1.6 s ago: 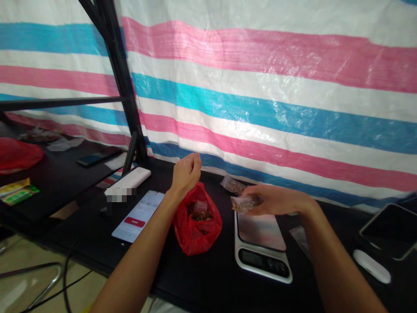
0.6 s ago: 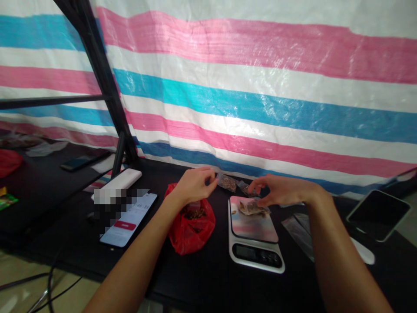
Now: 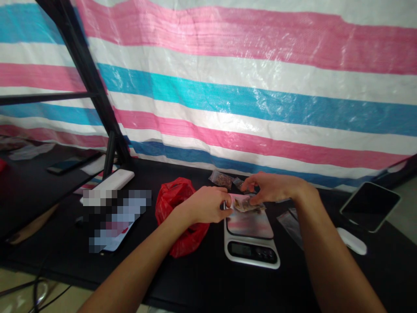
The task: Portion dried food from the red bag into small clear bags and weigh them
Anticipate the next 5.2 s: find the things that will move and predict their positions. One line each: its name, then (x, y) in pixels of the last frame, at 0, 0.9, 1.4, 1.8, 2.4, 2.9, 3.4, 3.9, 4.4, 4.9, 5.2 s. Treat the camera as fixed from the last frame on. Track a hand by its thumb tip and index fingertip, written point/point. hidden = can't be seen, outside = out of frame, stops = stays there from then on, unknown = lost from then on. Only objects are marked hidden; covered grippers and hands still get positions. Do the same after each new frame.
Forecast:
small clear bag of dried food: (248, 205) (241, 203) (220, 172) (224, 181) (225, 182) (222, 187) (223, 189) (224, 186) (228, 187) (214, 172) (204, 179)
left hand: (232, 210)/(229, 209) (233, 195)/(231, 198) (223, 173)/(221, 169) (222, 176)/(224, 180) (219, 178)/(224, 182) (220, 179)/(223, 185) (221, 177)/(221, 183) (220, 177)/(222, 182) (225, 180)/(226, 182) (206, 164)/(208, 165) (200, 174)/(201, 167)
right hand: (250, 205)/(244, 196) (238, 200)/(238, 200) (222, 169)/(225, 170) (229, 178)/(232, 178) (235, 180)/(234, 179) (233, 180)/(232, 184) (232, 179)/(231, 183) (233, 178)/(233, 181) (231, 181)/(230, 182) (266, 174)/(261, 168) (279, 194)/(271, 186)

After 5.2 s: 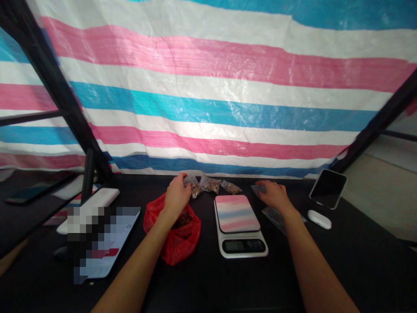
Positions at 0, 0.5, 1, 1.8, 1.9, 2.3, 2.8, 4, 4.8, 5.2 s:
small clear zip bag: (259, 189) (255, 188) (209, 186) (173, 171) (171, 171) (155, 237) (148, 225) (146, 258) (165, 227) (166, 215)
red plastic bag of dried food: (173, 227) (173, 227) (173, 227) (179, 225) (179, 222) (176, 222) (185, 227) (189, 227) (189, 227) (193, 215)
small clear scoop cup: hidden hidden hidden (179, 211) (179, 211) (179, 211) (192, 218) (188, 235) (190, 211) (192, 214)
left hand: (189, 182)/(189, 175) (197, 178)/(203, 179) (223, 200)/(220, 172) (184, 164)/(181, 162) (182, 162)/(179, 161) (170, 223)/(159, 229) (163, 218)/(158, 216) (168, 242)/(151, 237) (175, 226)/(167, 216) (176, 214)/(168, 204)
right hand: (261, 190)/(254, 184) (254, 190)/(250, 181) (219, 185)/(220, 172) (207, 220)/(196, 222) (213, 215)/(202, 220) (184, 209)/(175, 209) (198, 222)/(186, 221) (192, 245)/(184, 233) (193, 219)/(189, 212) (195, 215)/(187, 210)

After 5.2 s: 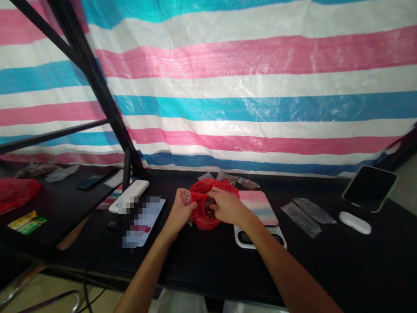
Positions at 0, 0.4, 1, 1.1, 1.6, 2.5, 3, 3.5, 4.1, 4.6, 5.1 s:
small clear zip bag: (187, 200) (196, 175) (207, 190) (206, 190) (195, 184) (195, 186) (192, 183) (197, 197) (188, 180) (195, 190) (195, 186)
red plastic bag of dried food: (210, 204) (208, 209) (208, 209) (208, 209) (208, 209) (207, 208) (208, 208) (215, 205) (210, 193) (214, 193) (215, 192)
small clear scoop cup: (210, 206) (212, 194) (209, 187) (207, 186) (213, 195) (213, 200) (217, 201) (220, 199) (219, 198) stops
left hand: (195, 204)/(188, 195) (200, 178)/(198, 172) (212, 191)/(211, 186) (213, 190)/(211, 186) (202, 185)/(197, 184) (201, 189)/(198, 187) (201, 184)/(196, 184) (208, 203)/(200, 194) (196, 189)/(192, 174) (206, 195)/(194, 186) (198, 193)/(194, 182)
right hand: (212, 206)/(205, 202) (219, 198)/(210, 193) (217, 189)/(202, 183) (217, 188)/(200, 184) (218, 196)/(209, 192) (224, 204)/(208, 201) (226, 205)/(215, 201) (229, 201)/(218, 192) (223, 201)/(218, 194) stops

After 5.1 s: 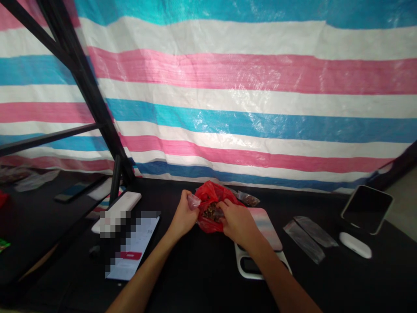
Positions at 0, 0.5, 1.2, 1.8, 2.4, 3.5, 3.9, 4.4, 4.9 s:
small clear zip bag: (194, 202) (195, 204) (192, 201) (202, 208) (204, 208) (196, 205) (193, 202) (204, 209) (206, 209)
small clear scoop cup: (220, 212) (218, 211) (217, 213) (217, 202) (208, 205) (219, 212) (216, 214) (213, 200) (209, 203)
left hand: (197, 210)/(193, 197) (207, 208)/(197, 200) (196, 204)/(195, 195) (208, 208)/(206, 203) (211, 209)/(208, 204) (200, 213)/(195, 200) (200, 209)/(198, 196) (206, 214)/(207, 204) (212, 212)/(210, 202)
right hand: (225, 219)/(218, 209) (224, 218)/(216, 209) (220, 220)/(212, 210) (225, 205)/(214, 194) (219, 212)/(200, 200) (224, 216)/(216, 209) (222, 217)/(213, 210) (219, 205)/(209, 197) (219, 207)/(204, 197)

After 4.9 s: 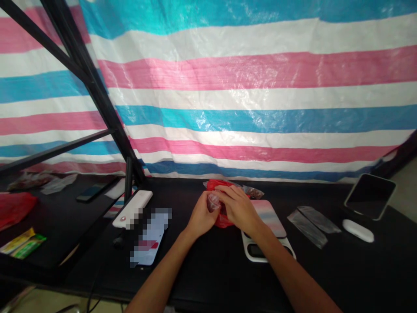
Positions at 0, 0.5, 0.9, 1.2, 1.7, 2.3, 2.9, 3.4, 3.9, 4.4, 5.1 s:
small clear zip bag: (213, 203) (207, 200) (198, 196) (201, 199) (203, 198) (209, 201) (209, 203) (194, 196) (199, 200) (193, 195) (200, 197)
small clear scoop cup: (216, 197) (225, 200) (225, 204) (223, 206) (224, 203) (216, 196) (213, 200) (223, 205) (224, 204) (223, 205) (224, 201)
left hand: (219, 205)/(217, 196) (214, 207)/(204, 195) (207, 198)/(200, 192) (210, 202)/(204, 196) (210, 201)/(207, 197) (212, 204)/(212, 202) (216, 202)/(213, 200) (200, 196)/(196, 195) (207, 206)/(201, 196) (202, 200)/(195, 193) (207, 200)/(202, 195)
right hand: (225, 200)/(210, 192) (231, 201)/(223, 195) (230, 206)/(222, 200) (227, 209)/(220, 203) (228, 205)/(221, 200) (219, 201)/(213, 193) (221, 200)/(208, 194) (230, 209)/(219, 206) (230, 210)/(221, 206) (231, 209)/(221, 202) (227, 204)/(219, 198)

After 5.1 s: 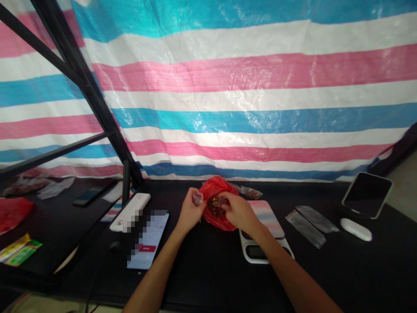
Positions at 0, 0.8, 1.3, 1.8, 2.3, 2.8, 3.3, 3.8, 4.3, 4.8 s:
small clear zip bag: (197, 198) (206, 203) (196, 200) (207, 205) (256, 202) (260, 214) (260, 214) (260, 213) (251, 193) (226, 196)
red plastic bag of dried food: (218, 203) (218, 203) (218, 203) (218, 203) (218, 203) (218, 203) (218, 203) (218, 203) (218, 203) (209, 204)
small clear scoop cup: (222, 202) (213, 198) (218, 200) (218, 203) stops
left hand: (205, 202)/(200, 197) (213, 203)/(210, 202) (207, 197)/(197, 192) (213, 210)/(208, 196) (217, 214)/(218, 204) (195, 202)/(199, 202) (193, 197)/(198, 198) (196, 199)/(202, 199) (196, 198)/(202, 200) (198, 199)/(193, 186)
right hand: (225, 205)/(217, 199) (219, 200)/(210, 194) (216, 206)/(211, 196) (208, 214)/(203, 200) (255, 210)/(250, 203) (255, 191)/(252, 188) (264, 176)/(260, 175) (256, 199)/(252, 191) (250, 200)/(247, 195) (234, 200)/(223, 191)

